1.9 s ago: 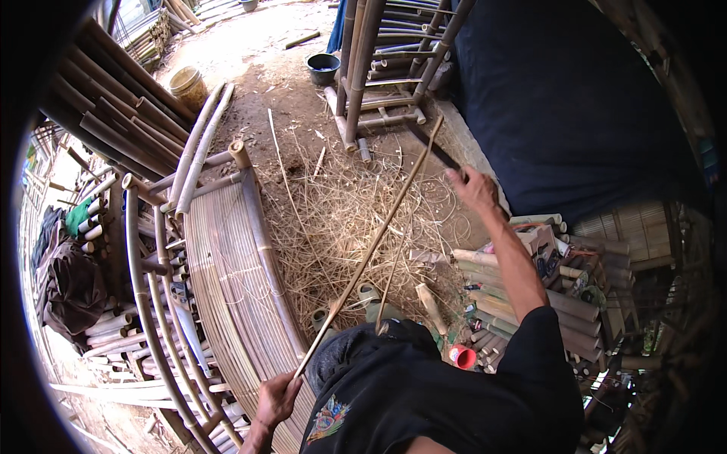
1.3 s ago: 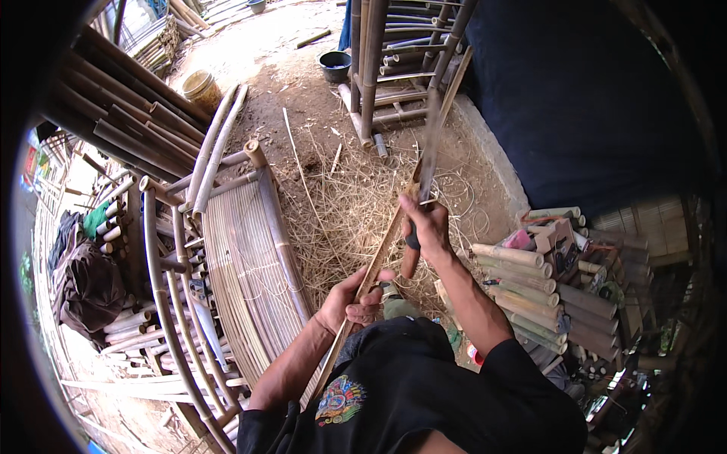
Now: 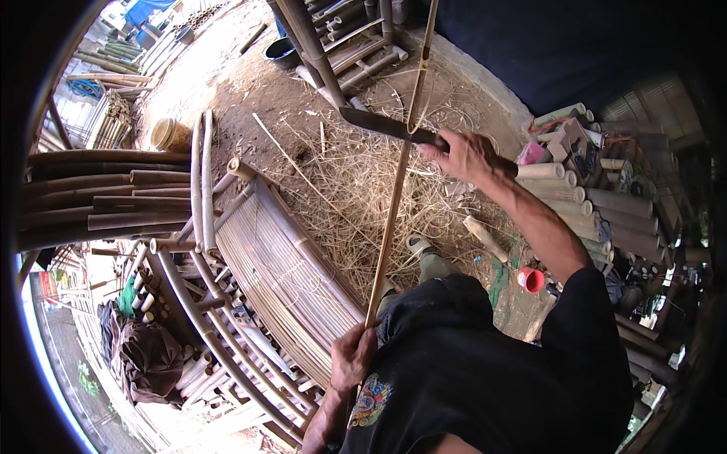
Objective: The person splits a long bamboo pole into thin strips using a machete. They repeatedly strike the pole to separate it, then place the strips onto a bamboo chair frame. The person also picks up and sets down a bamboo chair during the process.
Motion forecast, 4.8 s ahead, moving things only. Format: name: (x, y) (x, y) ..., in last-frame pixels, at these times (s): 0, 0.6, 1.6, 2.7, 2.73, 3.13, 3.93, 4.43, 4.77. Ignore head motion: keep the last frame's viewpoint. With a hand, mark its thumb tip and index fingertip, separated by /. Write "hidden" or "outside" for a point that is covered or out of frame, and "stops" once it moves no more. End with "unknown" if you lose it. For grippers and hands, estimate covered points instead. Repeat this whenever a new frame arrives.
machete: (415, 134) (368, 239) (387, 135) (431, 101) (428, 102) (384, 198) (477, 103) (417, 116) (455, 65)
long thin bamboo strip: (394, 204) (363, 196) (375, 185) (407, 202) (406, 202) (369, 182) (358, 216) (401, 202) (407, 216)
left hand: (371, 330)/(380, 323) (360, 262)/(377, 277) (374, 263)/(389, 261) (382, 322)/(393, 331) (382, 318)/(394, 326) (371, 232)/(378, 224) (349, 333)/(356, 328) (386, 285)/(394, 280) (369, 355)/(378, 350)
right hand: (422, 150)/(444, 150) (377, 257)/(397, 235) (369, 155)/(378, 159) (412, 109)/(420, 124) (409, 113)/(417, 129) (390, 212)/(410, 190) (473, 100)/(486, 113) (432, 143)/(449, 146) (476, 82)/(488, 88)

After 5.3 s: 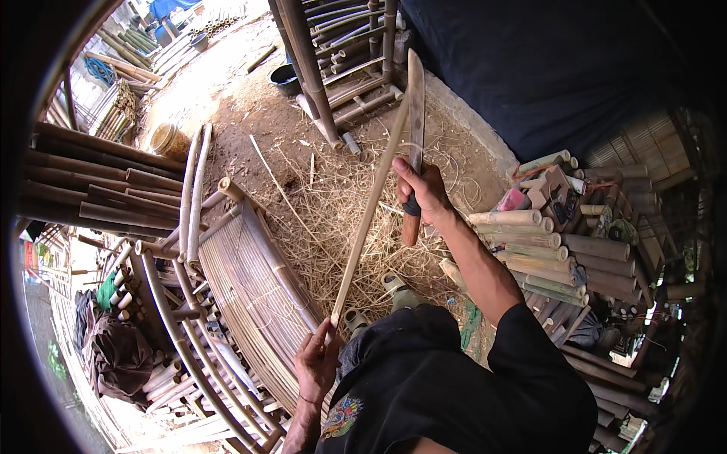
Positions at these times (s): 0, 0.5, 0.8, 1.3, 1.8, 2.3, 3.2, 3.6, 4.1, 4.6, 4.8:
machete: (415, 148) (434, 156) (419, 198) (436, 174) (345, 234) (368, 169) (402, 200) (464, 265) (370, 236) (255, 283) (235, 295)
long thin bamboo strip: (362, 233) (369, 246) (375, 227) (314, 245) (352, 209) (336, 218) (279, 163) (135, 323) (249, 331) (252, 323) (232, 324)
left hand: (335, 341)/(327, 320) (347, 335)/(345, 322) (357, 301)/(357, 306) (329, 258)/(332, 268) (373, 252)/(363, 253) (327, 291)/(351, 301) (277, 223)/(269, 210) (70, 360)/(58, 358) outside/(221, 450) (288, 425)/(287, 423) (244, 360)/(237, 362)
right hand: (396, 164)/(393, 171) (405, 168)/(407, 187) (404, 220)/(411, 236) (425, 204)/(418, 207) (366, 245)/(371, 247) (355, 202)/(340, 186) (377, 216)/(381, 229) (445, 265)/(454, 263) (362, 237)/(368, 244) (238, 287)/(244, 290) (223, 300)/(229, 302)

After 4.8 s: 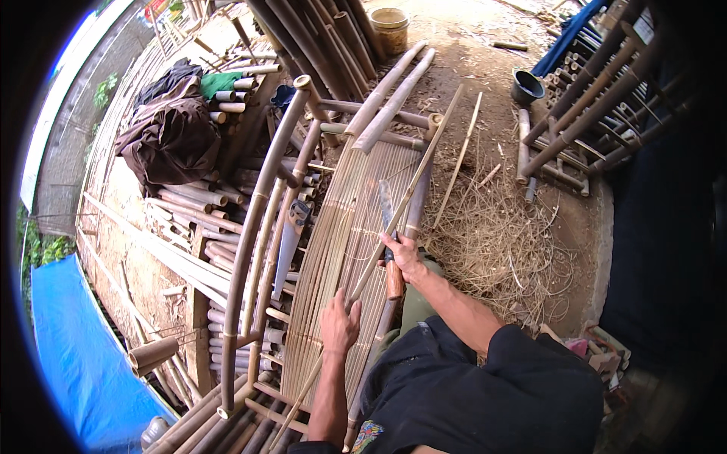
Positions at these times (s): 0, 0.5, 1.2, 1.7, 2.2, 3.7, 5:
machete: (390, 233) (397, 192) (391, 193) stops
long thin bamboo strip: (373, 261) (373, 195) (377, 188) (312, 204) (315, 255) (309, 283) (309, 299)
left hand: (354, 305)/(343, 298) (335, 267)/(338, 292) (309, 312)/(307, 333) (288, 307)/(295, 326) (283, 330)/(282, 341) (289, 302)/(282, 307) (291, 344)/(285, 354)
right hand: (384, 233)/(383, 237) (390, 208)/(399, 193) (405, 85)/(414, 102) (316, 112)/(318, 117) (332, 179)/(332, 183) (311, 255)/(303, 252) (316, 261)/(304, 254)

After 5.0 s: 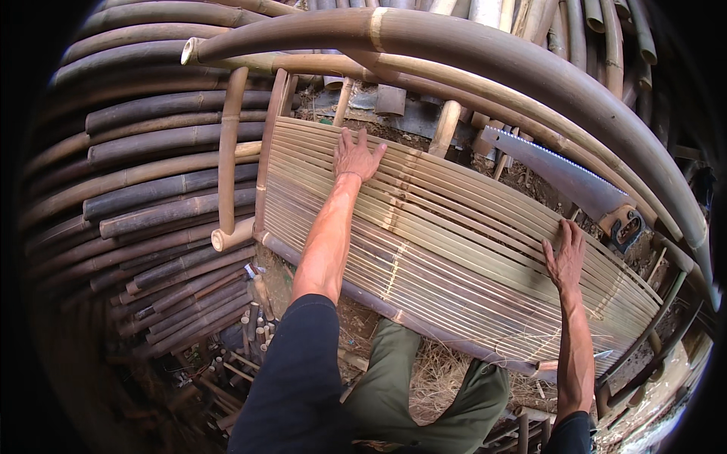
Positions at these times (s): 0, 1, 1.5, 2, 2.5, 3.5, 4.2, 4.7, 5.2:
machete: (591, 355) (591, 355) (591, 355) (591, 355) (591, 355) (539, 430) hidden hidden hidden
long thin bamboo strip: (471, 176) (487, 192) (509, 196) (562, 216) (562, 216) (562, 216) hidden hidden hidden
long thin bamboo strip: (577, 392) (577, 392) (577, 392) (577, 392) (577, 392) (577, 392) (577, 392) (525, 349) outside
left hand: (382, 147)/(359, 129) (430, 161)/(417, 157) (428, 172)/(414, 143) (453, 191)/(446, 155) (559, 269)/(571, 237) (579, 307)/(587, 282) (459, 334)/(458, 326) (472, 314)/(475, 306) (452, 403)/(441, 391)
right hand: (549, 241)/(566, 217) (544, 241)/(567, 220) (546, 179)/(540, 182) (550, 371)/(569, 359) (502, 401)/(503, 400) (489, 425)/(486, 426) (323, 418)/(317, 420) (326, 413)/(320, 415) (351, 422)/(346, 422)

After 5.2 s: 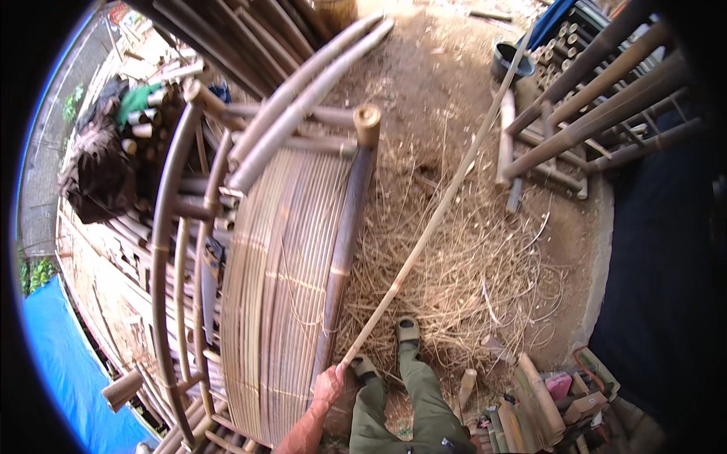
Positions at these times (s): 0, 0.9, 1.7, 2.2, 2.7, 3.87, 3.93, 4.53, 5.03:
machete: hidden (507, 353) hidden hidden (519, 173) hidden hidden (206, 370) (226, 379)
long thin bamboo strip: (445, 202) (275, 62) (247, 90) (260, 87) stops
left hand: (343, 364)/(340, 371) (211, 178)/(208, 189) (275, 146)/(259, 152) (220, 148)/(221, 153) (206, 152)/(199, 155) (278, 270)/(280, 283) (292, 297)/(295, 309) (358, 381)/(368, 382) (360, 400)/(372, 397)
right hand: (462, 429)/(473, 430) (494, 362)/(504, 366) (518, 290)/(533, 287) (497, 201)/(510, 197) (527, 199)/(538, 197) (430, 144)/(426, 130) (420, 151)/(411, 135) (220, 362)/(213, 359) (237, 371)/(229, 368)

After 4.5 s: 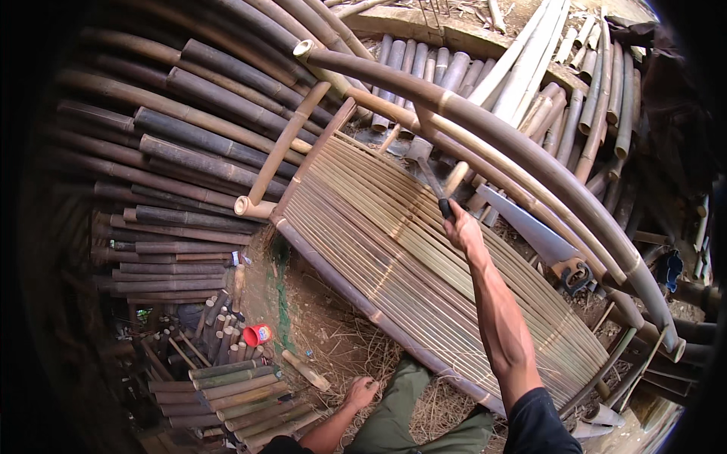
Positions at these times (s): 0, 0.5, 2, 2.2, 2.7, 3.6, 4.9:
machete: (438, 194) (415, 206) outside outside outside outside outside
split bamboo half pole: (591, 430) (591, 430) (582, 449) (583, 453) (582, 427) (582, 427) outside
split bamboo half pole: (605, 417) (605, 417) (605, 417) (605, 417) (605, 417) (612, 436) hidden
left hand: (378, 384)/(370, 380) (356, 377)/(353, 377) outside outside (575, 405)/(598, 382) (581, 437)/(596, 415) outside
right hand: (446, 226)/(451, 205) (422, 231)/(427, 211) outside outside outside outside outside

